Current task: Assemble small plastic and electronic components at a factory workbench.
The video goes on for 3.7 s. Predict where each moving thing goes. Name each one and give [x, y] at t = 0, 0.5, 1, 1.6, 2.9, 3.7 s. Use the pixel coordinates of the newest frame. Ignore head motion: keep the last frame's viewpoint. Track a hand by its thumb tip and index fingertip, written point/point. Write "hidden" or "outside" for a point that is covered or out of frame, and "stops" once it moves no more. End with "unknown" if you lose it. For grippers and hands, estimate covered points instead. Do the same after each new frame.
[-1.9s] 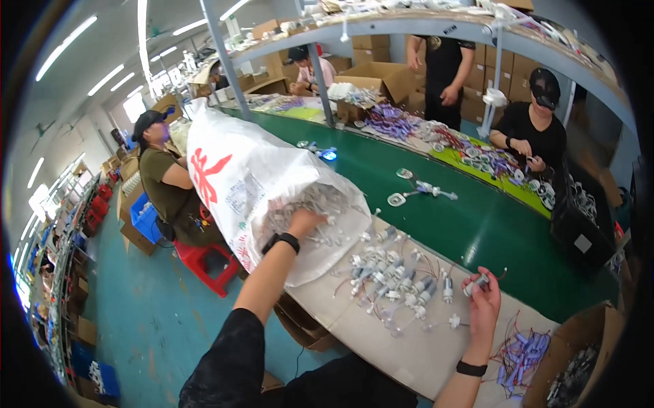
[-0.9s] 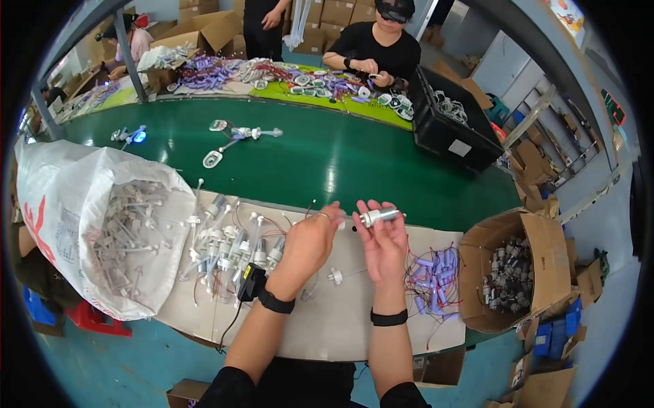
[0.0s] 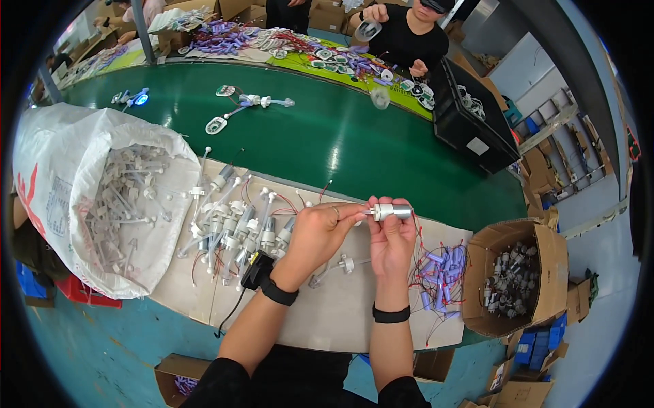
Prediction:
small silver and white pump motor: [392, 211] [388, 213] [392, 213] [436, 165] [437, 173] [363, 163]
clear tube with white fitting: [345, 263] [344, 264] [344, 266] [402, 188] [419, 170] [356, 151]
white cap with green circuit board and wired battery: [368, 31] [368, 31] [368, 31] [368, 31] [271, 107] [335, 149]
left hand: [358, 218]/[361, 207] [359, 219]/[360, 211] [366, 219]/[363, 210] [340, 198]/[334, 182] [275, 108]/[262, 103] [330, 147]/[333, 133]
right hand: [393, 216]/[395, 201] [384, 218]/[392, 203] [392, 216]/[396, 201] [457, 152]/[444, 152] [460, 145]/[443, 150] [366, 143]/[362, 138]

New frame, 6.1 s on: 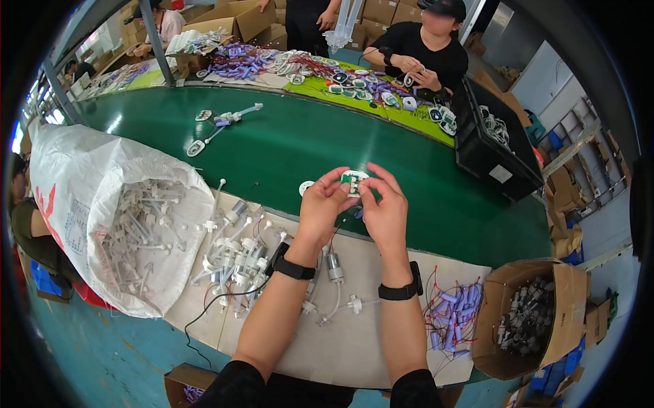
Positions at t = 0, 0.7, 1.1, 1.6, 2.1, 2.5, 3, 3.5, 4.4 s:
small silver and white pump motor: hidden hidden hidden [391, 211] [385, 210] [435, 216] [453, 224] [455, 228] [462, 229]
clear tube with white fitting: hidden hidden hidden [370, 214] [373, 213] [412, 225] [437, 225] [439, 233] [443, 233]
white cap with green circuit board and wired battery: [354, 183] [352, 183] [354, 185] [378, 176] [358, 180] [334, 164] [321, 142] [320, 141] [323, 124]
left hand: [348, 185]/[348, 170] [345, 184]/[346, 170] [348, 187]/[350, 172] [317, 144]/[306, 149] [357, 164]/[357, 172] [333, 149]/[334, 153] [319, 120]/[324, 136] [319, 126]/[321, 137] [321, 112]/[323, 119]
right hand: [365, 187]/[365, 184] [365, 189]/[363, 184] [364, 190]/[363, 188] [395, 182]/[393, 178] [393, 178]/[390, 176] [454, 179]/[451, 175] [474, 185]/[473, 178] [474, 186]/[471, 181] [481, 189]/[478, 183]

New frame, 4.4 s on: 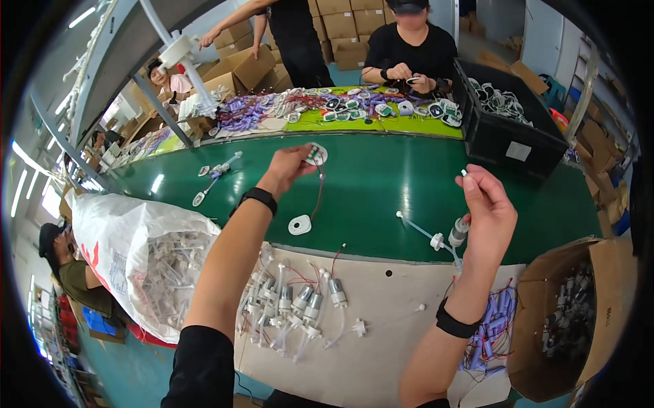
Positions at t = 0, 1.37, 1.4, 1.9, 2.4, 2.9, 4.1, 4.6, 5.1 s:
small silver and white pump motor: [459, 232] [455, 230] [445, 227] [460, 232] [470, 238] [477, 240] [465, 221] [457, 223] [408, 206]
clear tube with white fitting: [437, 241] [433, 239] [423, 235] [435, 241] [442, 246] [448, 244] [435, 225] [430, 231] [396, 215]
white cap with green circuit board and wired battery: [316, 155] [345, 135] [332, 134] [343, 141] [358, 133] [414, 93] hidden hidden hidden
white cap with green circuit board and wired battery: hidden hidden hidden hidden hidden hidden [307, 163] [312, 159] [350, 172]
left hand: [310, 145]/[315, 151] [349, 128]/[351, 133] [348, 138]/[347, 135] [334, 138]/[342, 136] [348, 124]/[355, 126] [404, 86]/[409, 88] [282, 158]/[280, 157] [317, 170]/[312, 150] [349, 167]/[352, 171]
right hand: [470, 178]/[468, 172] [474, 176]/[474, 168] [472, 175]/[472, 166] [470, 176]/[469, 168] [485, 180]/[482, 175] [493, 189]/[491, 187] [479, 179]/[478, 172] [471, 179]/[470, 171] [405, 173]/[404, 166]

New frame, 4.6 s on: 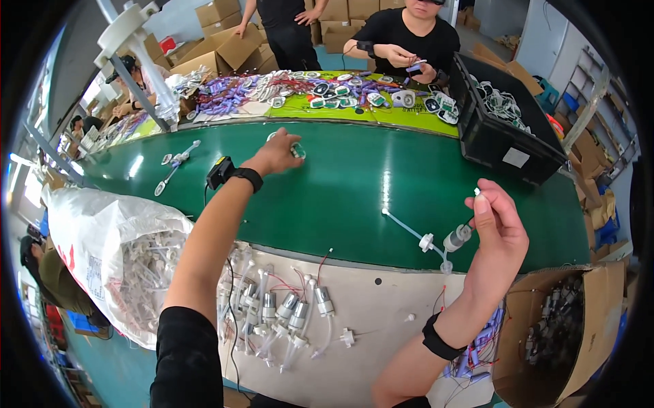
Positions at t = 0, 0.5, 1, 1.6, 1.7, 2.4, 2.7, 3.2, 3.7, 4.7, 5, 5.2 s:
small silver and white pump motor: [457, 238] [402, 216] [359, 216] [357, 219] [357, 219] [360, 221] [362, 222] [316, 174] [262, 186] stops
clear tube with white fitting: [426, 242] [389, 222] hidden hidden hidden hidden [354, 225] [343, 179] [282, 188] stops
white cap with green circuit board and wired battery: [296, 150] [339, 170] [342, 192] [346, 192] [347, 192] [346, 188] [350, 187] [285, 142] [238, 173] stops
left hand: [302, 162]/[297, 140] [339, 165]/[342, 168] [336, 185]/[345, 186] [341, 186]/[350, 183] [343, 187]/[352, 182] [342, 185]/[348, 179] [347, 178]/[354, 174] [282, 136]/[287, 136] [266, 210]/[264, 193] unknown
right hand: [481, 198]/[480, 187] [406, 180]/[404, 172] [361, 194]/[361, 190] [361, 194]/[361, 191] [362, 194]/[362, 191] [357, 194]/[356, 191] [364, 192]/[364, 185] [429, 189]/[429, 175] [431, 218]/[432, 201] [522, 351]/[541, 350] unknown

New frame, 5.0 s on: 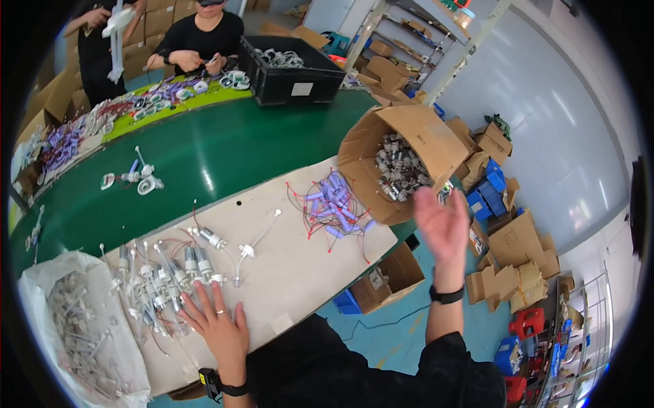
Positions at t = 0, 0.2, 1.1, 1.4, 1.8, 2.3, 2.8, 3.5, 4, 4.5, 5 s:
brown cardboard box: [402, 163] [402, 163] [412, 158] [417, 160] [414, 159] [400, 161] [408, 160] [424, 153] [435, 139] [435, 143] [437, 155]
heap of small pump motors: [402, 168] [402, 168] [396, 183] [400, 183] [402, 180] hidden hidden [388, 203] [400, 201] [393, 206] [390, 208]
left hand: [235, 310]/[212, 286] [235, 309]/[214, 284] [381, 114]/[377, 122] [391, 133]/[391, 125] [383, 123]/[382, 122] [405, 158]/[403, 151] [406, 161]/[407, 154] [410, 153]/[411, 146] [420, 142]/[420, 141] [418, 153]/[416, 152] [401, 153]/[390, 155]
right hand: [452, 189]/[427, 187] [452, 191]/[407, 180] [412, 216]/[408, 207] [415, 220]/[416, 215] [438, 231]/[429, 232] [435, 186]/[414, 186] [446, 176]/[434, 169] [465, 162]/[452, 155] [481, 153]/[470, 149] [482, 154]/[472, 151] [489, 182]/[477, 180]

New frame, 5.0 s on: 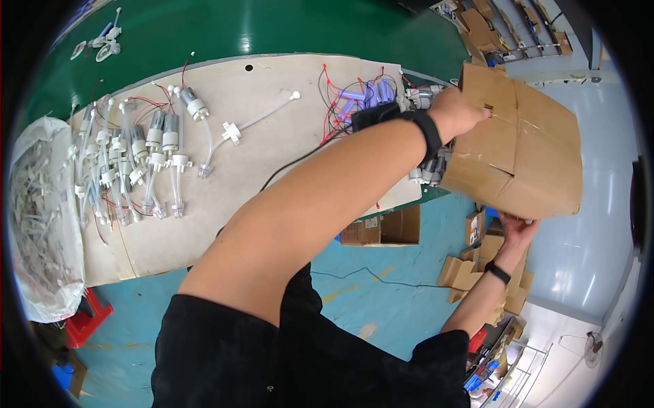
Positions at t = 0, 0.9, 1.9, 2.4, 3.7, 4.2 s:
brown cardboard box: [513, 143] [532, 135] [553, 150] [555, 148] [576, 232] [558, 215]
left hand: [485, 114]/[469, 106] [477, 66]/[461, 80] [538, 120]/[544, 116] [542, 130]/[546, 108] [576, 288]/[582, 269] [499, 168]/[497, 143]
right hand: [538, 208]/[527, 195] [577, 212]/[566, 199] [569, 227]/[562, 211] [578, 218]/[571, 205] [531, 264]/[544, 285] [515, 282]/[521, 287]

